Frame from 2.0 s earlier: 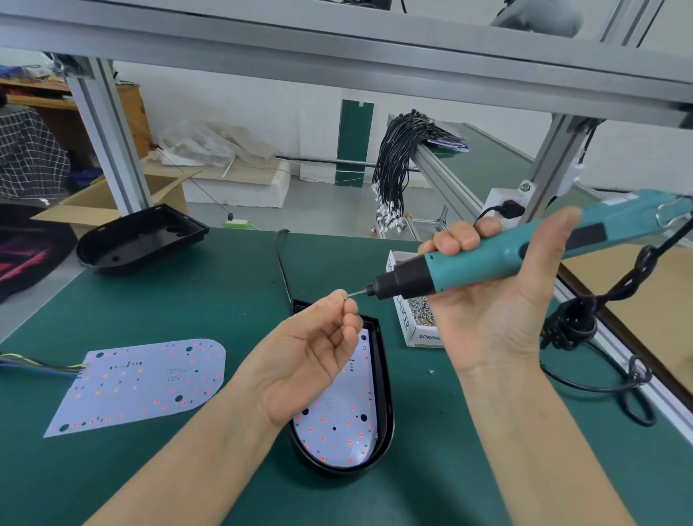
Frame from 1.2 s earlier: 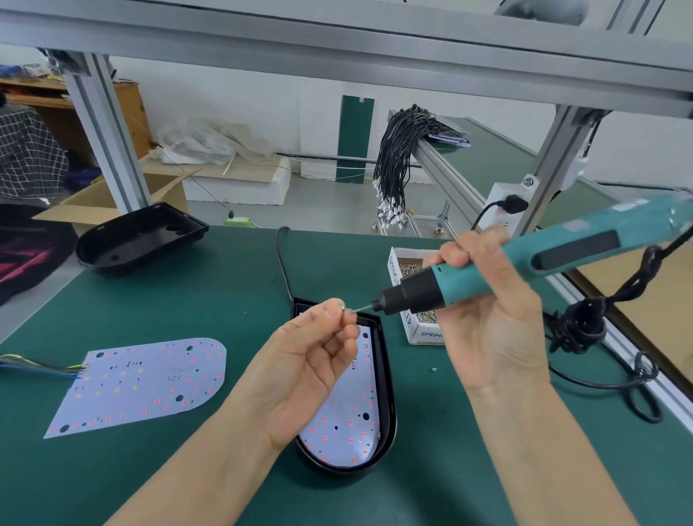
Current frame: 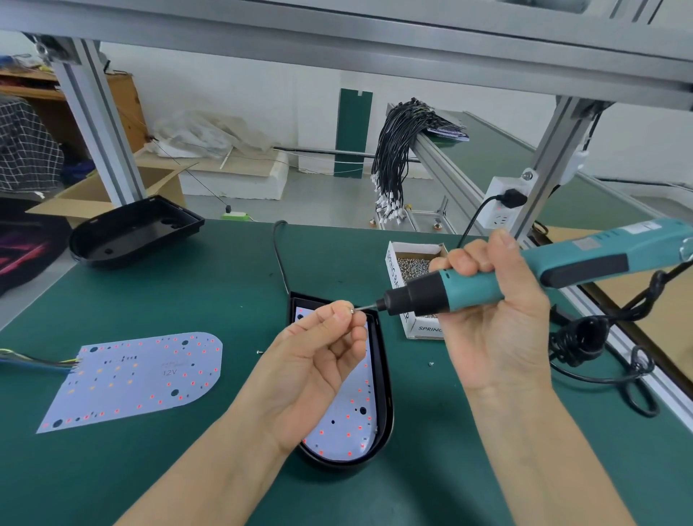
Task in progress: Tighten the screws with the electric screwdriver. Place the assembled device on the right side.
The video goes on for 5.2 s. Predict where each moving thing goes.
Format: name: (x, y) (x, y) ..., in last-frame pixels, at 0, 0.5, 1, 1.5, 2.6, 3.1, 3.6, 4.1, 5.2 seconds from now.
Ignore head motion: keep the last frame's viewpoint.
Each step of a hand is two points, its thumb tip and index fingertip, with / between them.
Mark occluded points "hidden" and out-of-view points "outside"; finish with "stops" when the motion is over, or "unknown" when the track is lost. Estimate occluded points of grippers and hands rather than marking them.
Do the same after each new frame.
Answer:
teal electric screwdriver: (525, 271) (526, 284) (540, 294) (509, 339) (463, 325) (467, 329) (405, 341) (452, 397) (452, 397)
assembled lamp with black casing: (346, 396) (346, 396) (346, 396) (338, 377) (337, 377) (336, 375) (296, 332) (364, 336) (676, 324)
small silver screw: (352, 310) (353, 308) (359, 310) (352, 407) (329, 425) (328, 428) hidden hidden hidden
left hand: (350, 317)/(356, 313) (349, 311)/(356, 310) (364, 333)/(362, 303) (331, 375)/(279, 329) (323, 386)/(310, 359) (324, 384)/(307, 364) (275, 337)/(283, 315) (344, 313)/(349, 303) (575, 323)/(656, 267)
right hand: (490, 234)/(499, 258) (483, 242)/(496, 272) (501, 243)/(506, 270) (450, 320)/(469, 336) (419, 339)/(414, 333) (405, 417)/(397, 364) (378, 331)/(394, 330) (398, 309)/(372, 301) outside/(645, 298)

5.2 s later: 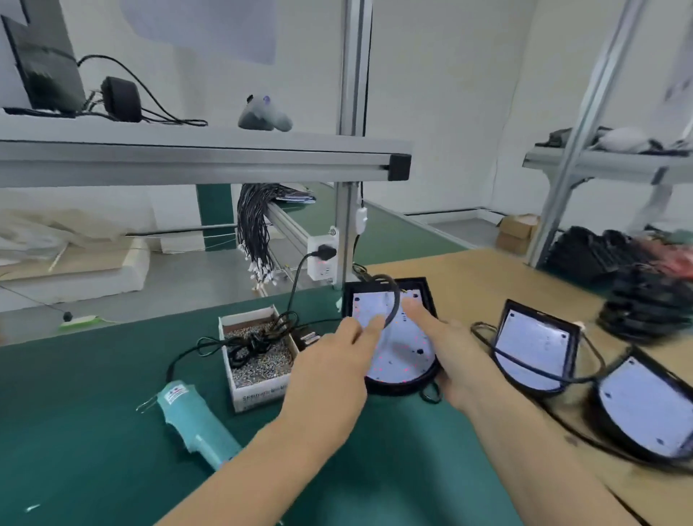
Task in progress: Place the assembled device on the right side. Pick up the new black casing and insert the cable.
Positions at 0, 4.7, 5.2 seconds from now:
assembled lamp with black casing: (392, 334) (508, 322) hidden

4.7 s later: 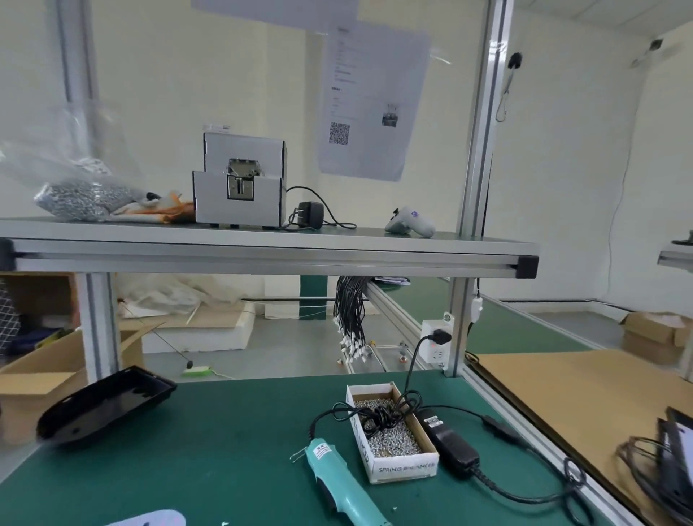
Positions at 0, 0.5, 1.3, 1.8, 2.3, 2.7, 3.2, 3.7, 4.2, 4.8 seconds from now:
black plastic casing: (105, 406) (105, 406) (110, 406) (217, 472) outside outside outside outside outside (185, 460)
white LED panel with cable: (152, 519) (152, 519) (152, 519) (152, 519) outside outside (313, 462) (292, 481) (378, 479) (262, 473)

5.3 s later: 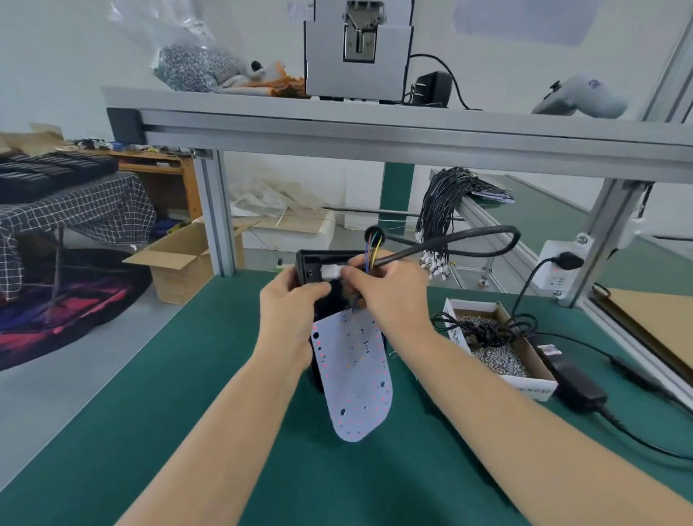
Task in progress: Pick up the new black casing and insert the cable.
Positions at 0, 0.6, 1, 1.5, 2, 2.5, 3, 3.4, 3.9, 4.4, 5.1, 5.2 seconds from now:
black plastic casing: (323, 298) (327, 314) (290, 311) (330, 273) (338, 276) (361, 290) (331, 291) (339, 269) (360, 272) (333, 280) (375, 291) (362, 284)
white LED panel with cable: (353, 372) (362, 369) (336, 371) (345, 375) (360, 361) (374, 373) (361, 358) (346, 362) (371, 374) (388, 375) (369, 370) (368, 365)
left hand: (328, 292)/(330, 274) (329, 318)/(328, 270) (283, 297)/(284, 279) (311, 263)/(317, 246) (326, 272)/(325, 246) (355, 294)/(357, 266) (313, 271)/(319, 261) (313, 252)/(312, 240) (339, 261)/(349, 235) (310, 262)/(318, 242) (363, 270)/(374, 254) (345, 261)/(355, 248)
right hand: (344, 270)/(347, 274) (331, 284)/(343, 285) (353, 340)/(366, 350) (326, 298)/(350, 261) (374, 287)/(370, 284) (362, 286)/(362, 284) (419, 255)/(405, 254) (404, 296)/(398, 292) (364, 279)/(367, 281) (361, 311)/(368, 318) (368, 266)/(374, 290) (353, 263)/(359, 269)

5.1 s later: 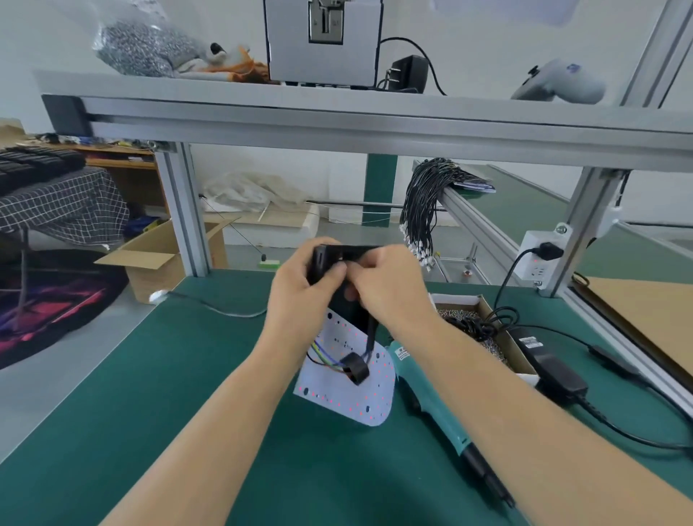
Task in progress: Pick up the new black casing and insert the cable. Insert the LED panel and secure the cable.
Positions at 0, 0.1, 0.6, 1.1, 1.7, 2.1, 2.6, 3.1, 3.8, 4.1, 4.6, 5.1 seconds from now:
black plastic casing: (344, 295) (331, 287) (353, 295) (362, 310) (368, 311) (363, 309) (342, 325) (368, 344) (358, 344) (366, 352) (350, 473) (349, 461)
white LED panel with cable: (346, 374) (347, 368) (363, 384) (384, 414) (391, 420) (383, 413) (374, 418) (350, 451) (351, 414) (361, 450) (367, 407) (373, 384)
left hand: (338, 270)/(348, 252) (319, 259)/(329, 246) (338, 266)/(344, 255) (358, 303)/(360, 275) (369, 331)/(384, 280) (356, 320)/(362, 273) (336, 304)/(342, 278) (344, 311)/(356, 293) (329, 305)/(341, 318) (338, 310)/(357, 329) (313, 321)/(364, 347) (307, 321)/(352, 331)
right hand: (343, 265)/(348, 291) (326, 262)/(333, 268) (345, 256)/(353, 278) (376, 284)/(360, 268) (368, 287)/(373, 290) (367, 281)/(366, 278) (355, 307)/(337, 282) (366, 284)/(348, 292) (373, 399)/(395, 404) (364, 402)/(382, 426) (401, 377)/(414, 409) (413, 358)/(403, 386)

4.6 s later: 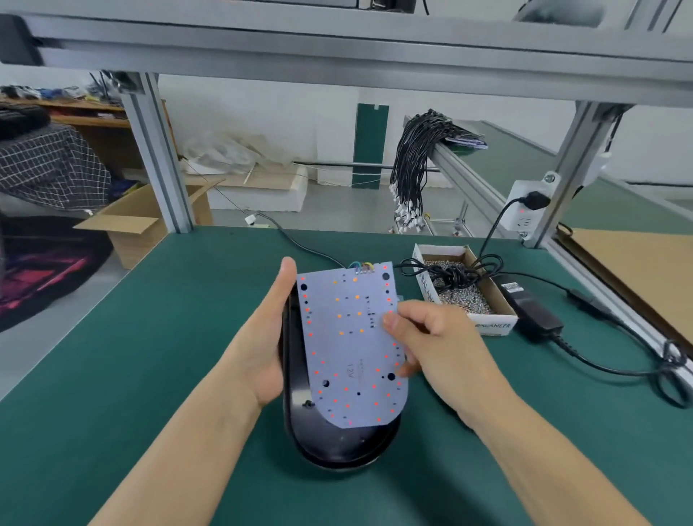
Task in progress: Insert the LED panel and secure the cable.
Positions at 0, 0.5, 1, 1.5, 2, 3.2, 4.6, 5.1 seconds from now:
black plastic casing: (336, 401) (334, 389) (340, 343) (344, 346) (341, 350) (280, 387) (337, 374) (335, 374)
white LED panel with cable: (352, 344) (356, 320) (339, 340) (344, 346) (341, 350) (277, 377) (338, 371) (333, 372)
left hand: (297, 262)/(348, 289) (289, 258)/(336, 272) (285, 254)/(338, 278) (332, 276)/(327, 280) (329, 279)/(324, 282) (255, 346)/(283, 304) (341, 329)/(338, 308) (330, 316)/(332, 309)
right hand: (385, 315)/(397, 344) (396, 296)/(386, 319) (378, 314)/(399, 340) (374, 310)/(413, 292) (367, 300)/(366, 309) (336, 371)/(315, 337) (359, 309)/(364, 306) (361, 294)/(354, 296)

